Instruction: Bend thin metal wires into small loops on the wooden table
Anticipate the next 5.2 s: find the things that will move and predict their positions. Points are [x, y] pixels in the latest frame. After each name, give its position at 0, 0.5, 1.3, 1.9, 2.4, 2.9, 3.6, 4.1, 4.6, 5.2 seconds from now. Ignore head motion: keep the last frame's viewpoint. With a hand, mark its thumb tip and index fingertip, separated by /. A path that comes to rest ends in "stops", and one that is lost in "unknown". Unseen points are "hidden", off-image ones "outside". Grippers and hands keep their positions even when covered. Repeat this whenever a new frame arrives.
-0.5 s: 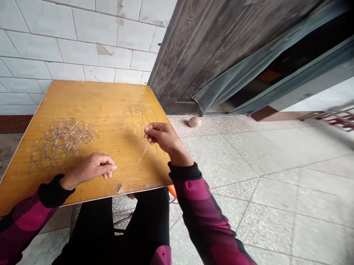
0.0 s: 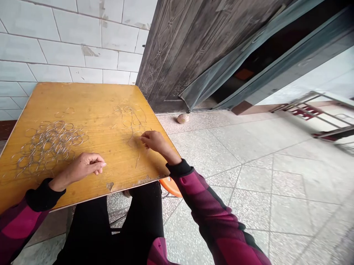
thin metal wire: hidden hidden hidden hidden hidden [72, 124] [101, 137] [95, 134] [103, 149] [99, 154]
small bunch of bent wires: [131, 121] [131, 121] [127, 108] [122, 101] stops
left hand: [105, 164]/[102, 169] [110, 162]/[108, 143] [125, 121]/[122, 111] [99, 103]/[96, 95] [84, 134]/[85, 138] [74, 113]/[74, 114] [102, 131]/[100, 131] [86, 123]/[83, 125] [106, 142]/[107, 146] [100, 141]/[99, 147]
right hand: [140, 139]/[141, 143] [144, 163]/[154, 141] [126, 123]/[130, 114] [130, 119]/[128, 111] [113, 143]/[107, 133] [115, 138]/[111, 137] [105, 138]/[105, 140] [107, 137]/[108, 140] [108, 137]/[106, 137] [102, 148]/[101, 140]

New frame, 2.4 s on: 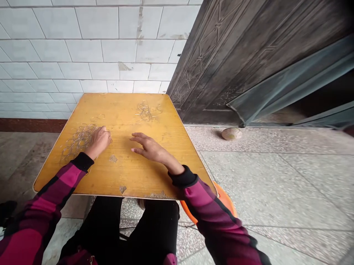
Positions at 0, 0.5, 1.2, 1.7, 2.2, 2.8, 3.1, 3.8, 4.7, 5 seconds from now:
thin metal wire: hidden [101, 128] [122, 142] [118, 139] [122, 153] [119, 156] [124, 157] [149, 138] [130, 145] [130, 147]
left hand: [110, 137]/[109, 140] [104, 120]/[103, 120] [123, 137]/[122, 137] [111, 128]/[109, 129] [126, 147]/[127, 151] [121, 145]/[120, 151] [122, 147]/[122, 153] [107, 136]/[104, 140] [124, 140]/[125, 143] [126, 142]/[125, 147]
right hand: [132, 149]/[128, 140] [135, 145]/[132, 143] [125, 144]/[125, 145] [127, 143]/[128, 146] [129, 143]/[127, 143] [122, 152]/[122, 145] [125, 146]/[123, 146] [155, 127]/[156, 129] [133, 141]/[136, 147] [131, 142]/[133, 148]

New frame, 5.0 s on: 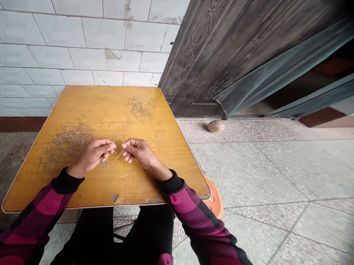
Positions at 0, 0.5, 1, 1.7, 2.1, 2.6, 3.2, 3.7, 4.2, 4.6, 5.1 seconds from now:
thin metal wire: [121, 149] [121, 150] [120, 148] [118, 149] [121, 149] [125, 153] [132, 144] [135, 144] [135, 148] [125, 152] [125, 147]
left hand: [115, 145]/[114, 150] [121, 149]/[117, 151] [120, 151]/[118, 152] [120, 147]/[115, 148] [121, 149]/[121, 151] [125, 158]/[122, 164] [128, 165]/[126, 170] [128, 164]/[125, 172] [124, 164]/[124, 164] [121, 147]/[121, 152] [118, 143]/[118, 145]
right hand: [121, 145]/[124, 150] [126, 143]/[127, 142] [124, 143]/[125, 144] [118, 149]/[120, 150] [121, 146]/[123, 152] [126, 148]/[129, 153] [134, 143]/[136, 148] [138, 141]/[141, 146] [137, 146]/[139, 149] [124, 153]/[127, 155] [125, 149]/[124, 150]

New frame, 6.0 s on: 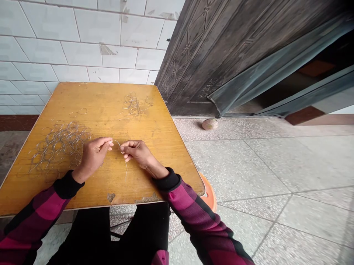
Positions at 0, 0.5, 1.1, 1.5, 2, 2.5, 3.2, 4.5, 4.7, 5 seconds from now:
thin metal wire: [122, 150] [118, 151] [120, 148] [123, 147] [130, 143] [126, 141] [129, 138] [126, 153] stops
left hand: [111, 142]/[114, 142] [108, 141]/[111, 142] [112, 141]/[113, 141] [127, 157]/[127, 159] [128, 165]/[130, 162] [121, 155]/[127, 153] [127, 159]/[128, 161] [116, 146]/[118, 149] [115, 143]/[117, 148] [116, 142]/[116, 145]
right hand: [119, 148]/[121, 149] [117, 155]/[116, 152] [121, 143]/[122, 145] [124, 140]/[125, 144] [133, 134]/[134, 137] [128, 138]/[128, 141] [130, 138]/[132, 142] [124, 150]/[126, 152] [122, 147]/[125, 148] [122, 144]/[126, 147]

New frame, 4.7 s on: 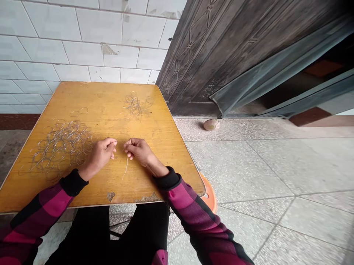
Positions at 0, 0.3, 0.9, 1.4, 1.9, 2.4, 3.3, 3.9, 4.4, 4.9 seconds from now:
thin metal wire: [126, 151] [124, 151] [121, 152] [120, 152] [130, 147] [149, 137] hidden hidden [144, 138] [144, 138]
left hand: [116, 143]/[117, 147] [116, 142]/[116, 145] [116, 141]/[115, 144] [116, 142]/[116, 146] [118, 144]/[118, 141] [119, 149]/[119, 147] [149, 176]/[145, 155] [157, 175]/[151, 154] [136, 168]/[137, 154] [95, 139]/[94, 143]
right hand: [122, 147]/[125, 148] [122, 144]/[126, 146] [120, 144]/[123, 147] [119, 148]/[122, 149] [129, 142]/[133, 143] [152, 130]/[151, 132] [140, 137]/[138, 128] [143, 134]/[140, 127] [158, 123]/[153, 121] [138, 134]/[135, 136]

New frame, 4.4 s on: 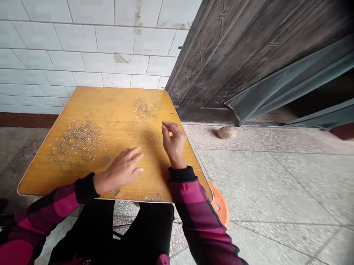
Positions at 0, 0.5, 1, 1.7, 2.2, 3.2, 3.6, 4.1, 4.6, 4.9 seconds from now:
thin metal wire: hidden hidden [82, 132] [76, 131] [55, 123] [73, 127] [108, 142] [110, 143] [113, 162] [111, 159]
left hand: [141, 168]/[143, 155] [105, 139]/[103, 142] [78, 119]/[78, 124] [72, 121]/[71, 131] [41, 117]/[40, 127] [61, 118]/[62, 128] [100, 135]/[99, 142] [106, 139]/[107, 143] [113, 146]/[115, 145] [111, 144]/[109, 147]
right hand: [164, 126]/[160, 124] [144, 136]/[142, 138] [139, 138]/[138, 141] [97, 136]/[95, 137] [99, 136]/[98, 137] [103, 137]/[104, 132] [111, 138]/[111, 140] [110, 146]/[112, 144] [107, 154]/[107, 156] [112, 146]/[111, 149]

